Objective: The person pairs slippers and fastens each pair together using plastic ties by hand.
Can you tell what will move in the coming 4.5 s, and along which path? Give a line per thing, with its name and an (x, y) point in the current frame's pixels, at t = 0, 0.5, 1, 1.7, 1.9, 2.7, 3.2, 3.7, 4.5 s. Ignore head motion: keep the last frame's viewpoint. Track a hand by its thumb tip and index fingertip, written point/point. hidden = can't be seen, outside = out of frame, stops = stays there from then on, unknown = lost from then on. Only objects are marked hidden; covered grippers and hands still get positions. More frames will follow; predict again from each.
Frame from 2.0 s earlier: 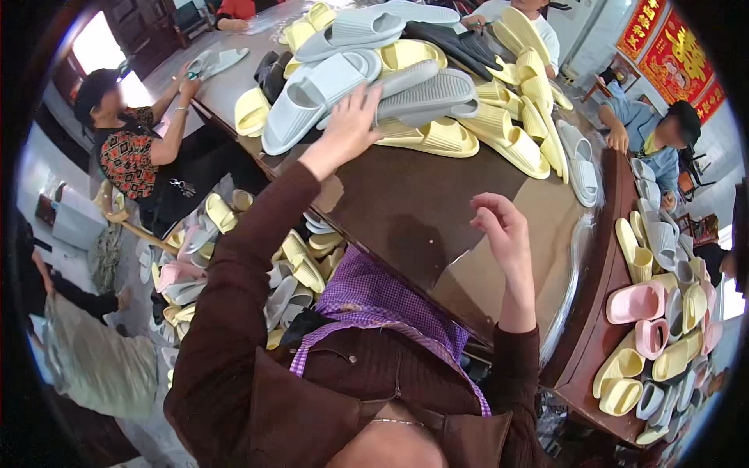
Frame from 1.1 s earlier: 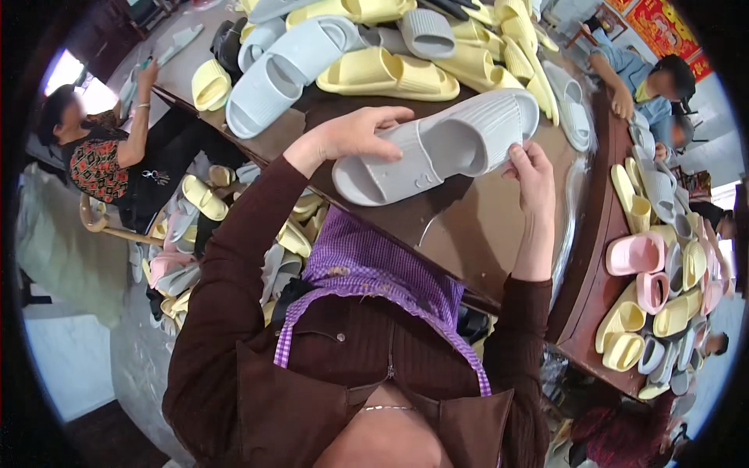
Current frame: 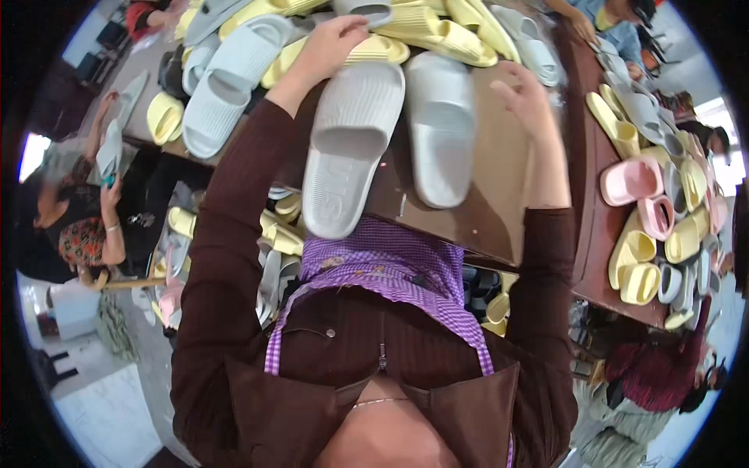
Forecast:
grey ribbed slipper (left foot): (353, 143) (344, 153) (373, 130) stops
clear plastic tie: hidden hidden hidden hidden (536, 125) (520, 118) (384, 84) (408, 160) (410, 216)
bundle of clear plastic ties: (555, 148) (555, 148) (555, 130) (550, 132) (544, 128) (540, 133) (547, 131) (550, 144) (550, 144)
left hand: (364, 40)/(369, 29) (334, 132)/(333, 104) (350, 107)/(355, 83) (473, 126)/(481, 109) (522, 130)/(528, 120) (496, 91)/(493, 89) (373, 88)/(372, 83) (382, 159)/(381, 156) (388, 235)/(390, 230)
right hand: (497, 80)/(499, 69) (563, 137)/(568, 133) (558, 144)/(559, 146) (561, 127)/(562, 127) (543, 126)/(542, 125) (545, 141)/(547, 145) (553, 141)/(555, 144) (435, 162)/(433, 150) (436, 207)/(437, 202)

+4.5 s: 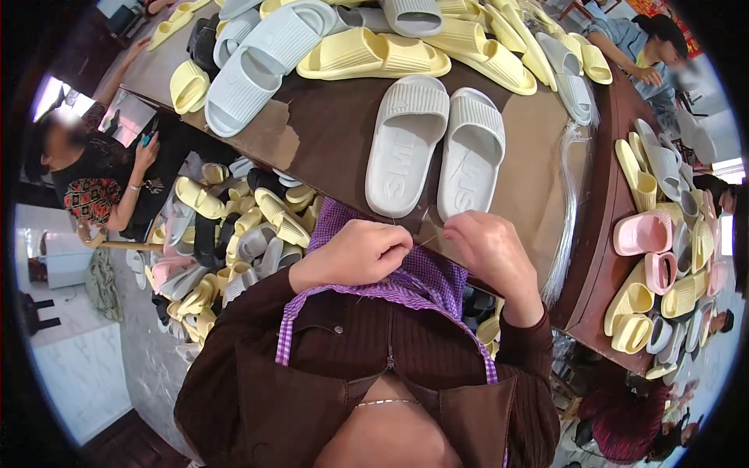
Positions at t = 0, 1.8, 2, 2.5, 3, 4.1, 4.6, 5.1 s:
grey ribbed slipper (right foot): (470, 156) (466, 158) (466, 159) (460, 193) stops
clear plastic tie: (427, 238) (448, 101) (449, 103) (457, 94) (478, 89) (487, 102) (486, 98) (489, 88)
left hand: (402, 252)/(405, 248) (429, 130)/(432, 127) (433, 130)/(433, 129) (436, 132)/(435, 125) (473, 94)/(475, 86) (477, 95)/(477, 97) (476, 96)/(476, 98) (472, 91)/(472, 97)
right hand: (455, 233)/(456, 228) (462, 88)/(456, 82) (457, 89)/(454, 86) (471, 78)/(468, 75) (486, 92)/(483, 89) (496, 101)/(495, 96) stops

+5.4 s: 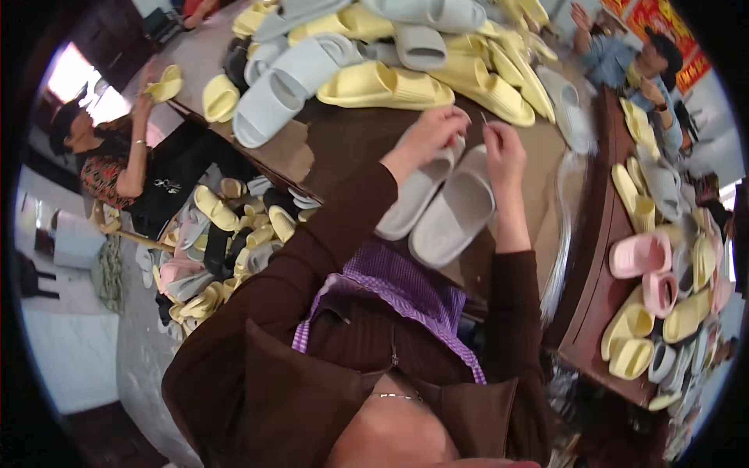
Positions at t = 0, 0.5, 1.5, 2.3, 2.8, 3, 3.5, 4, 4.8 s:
grey ribbed slipper (left foot): (418, 187) (418, 187) (418, 187) (418, 187) (418, 187) (421, 183) (493, 179) (678, 193) (648, 177)
grey ribbed slipper (right foot): (455, 211) (455, 211) (455, 211) (455, 211) (455, 211) (466, 205) (553, 182) (697, 219) (667, 202)
left hand: (465, 123)/(468, 127) (463, 121)/(467, 121) (466, 125)/(466, 124) (467, 130)/(470, 129) (392, 132)/(393, 122) (399, 166)/(401, 154) (397, 176)/(404, 168) (404, 179)/(411, 169) (316, 151)/(308, 121)
right hand: (490, 132)/(489, 128) (480, 139)/(481, 137) (481, 136)/(479, 133) (479, 137)/(479, 134) (472, 191)/(470, 175) (449, 197)/(451, 176) (526, 177)/(529, 173) (674, 229)/(677, 221) (487, 183)/(489, 167)

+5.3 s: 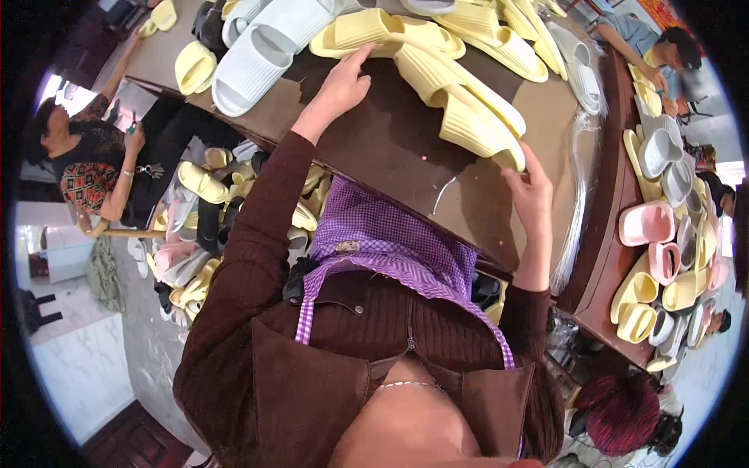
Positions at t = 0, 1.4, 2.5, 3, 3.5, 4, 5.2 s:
yellow ribbed slipper (left foot): (442, 80) (440, 131) (445, 125) stops
yellow ribbed slipper (right foot): (477, 124) (497, 168) stops
clear plastic tie: hidden hidden hidden hidden (579, 164) (551, 81) (478, 93)
bundle of clear plastic ties: (578, 197) hidden (576, 179) (579, 180) (574, 176) (567, 174) (579, 179)
left hand: (365, 75)/(371, 45) (457, 55)/(458, 39) (538, 167)/(548, 155) (570, 175)/(576, 165) (572, 162)/(572, 159) (550, 49)/(548, 44) (436, 121)/(439, 125)
right hand: (512, 169)/(517, 146) (573, 109)/(573, 101) (594, 169)/(593, 169) (596, 166)/(597, 165) (585, 165)/(585, 163) (570, 161)/(571, 161) (604, 156)/(607, 146)

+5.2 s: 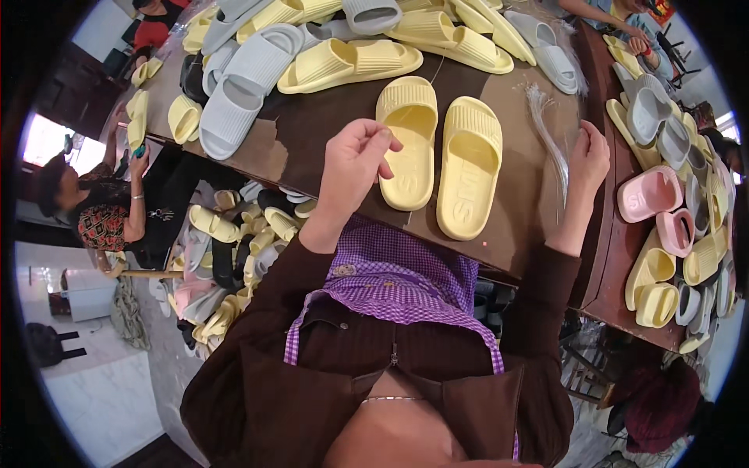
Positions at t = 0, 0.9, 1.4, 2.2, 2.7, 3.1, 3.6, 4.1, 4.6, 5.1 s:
clear plastic tie: (421, 96) (438, 239) (439, 225) (447, 173) (473, 129) (469, 110) (442, 102) (459, 91) (464, 91) (464, 95)
left hand: (385, 133)/(391, 136) (395, 233)/(400, 228) (407, 220)/(413, 212) (415, 177)/(413, 173) (423, 137)/(425, 137) (426, 138)/(429, 132) (424, 138)/(429, 131) (451, 84)/(455, 71) (453, 91)/(458, 89) (456, 94)/(461, 96)
right hand: (583, 130)/(585, 119) (478, 233)/(475, 224) (470, 222)/(469, 216) (479, 182)/(480, 177) (514, 115)/(516, 121) (496, 97)/(497, 99) (448, 83)/(445, 79) (473, 93)/(471, 89) (477, 98)/(477, 93) (471, 103)/(474, 95)

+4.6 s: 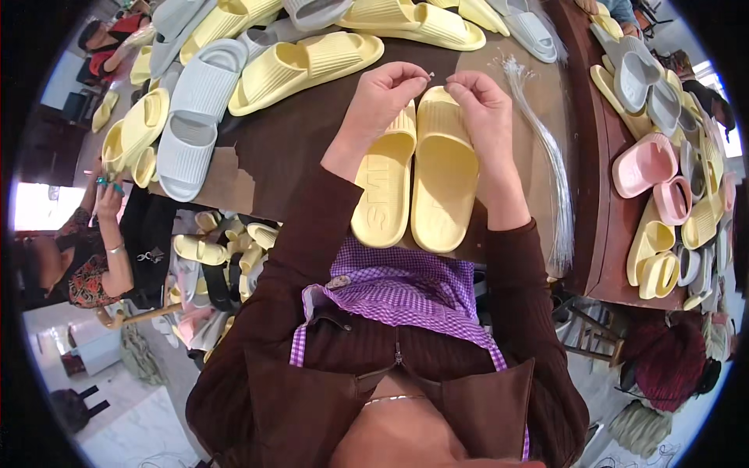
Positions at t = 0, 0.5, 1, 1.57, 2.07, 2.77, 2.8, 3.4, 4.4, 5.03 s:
yellow ribbed slipper (left foot): (383, 173) (383, 173) (383, 173) (383, 173) (383, 173) (379, 172) (385, 175) (609, 108) (679, 123) (679, 123)
yellow ribbed slipper (right foot): (445, 171) (445, 171) (445, 171) (445, 171) (445, 171) (447, 167) (448, 167) (648, 119) (710, 158) (710, 158)
yellow ribbed slipper: (129, 140) (129, 140) (129, 140) (129, 140) (129, 140) (129, 140) (129, 140) (129, 140) (332, 92) (375, 175)
yellow ribbed slipper: (145, 115) (145, 115) (145, 115) (145, 115) (145, 115) (145, 115) (145, 115) (145, 115) (284, 42) (451, 124)
left hand: (423, 83)/(429, 79) (428, 85)/(433, 87) (426, 85)/(434, 90) (425, 86)/(433, 91) (429, 92)/(435, 95) (398, 85)/(415, 71) (396, 85)/(418, 73) (341, 69)/(378, 52) (351, 95)/(320, 72) (347, 178)/(349, 127)
right hand: (452, 86)/(451, 80) (446, 92)/(448, 83) (441, 96)/(441, 87) (440, 96)/(441, 88) unknown

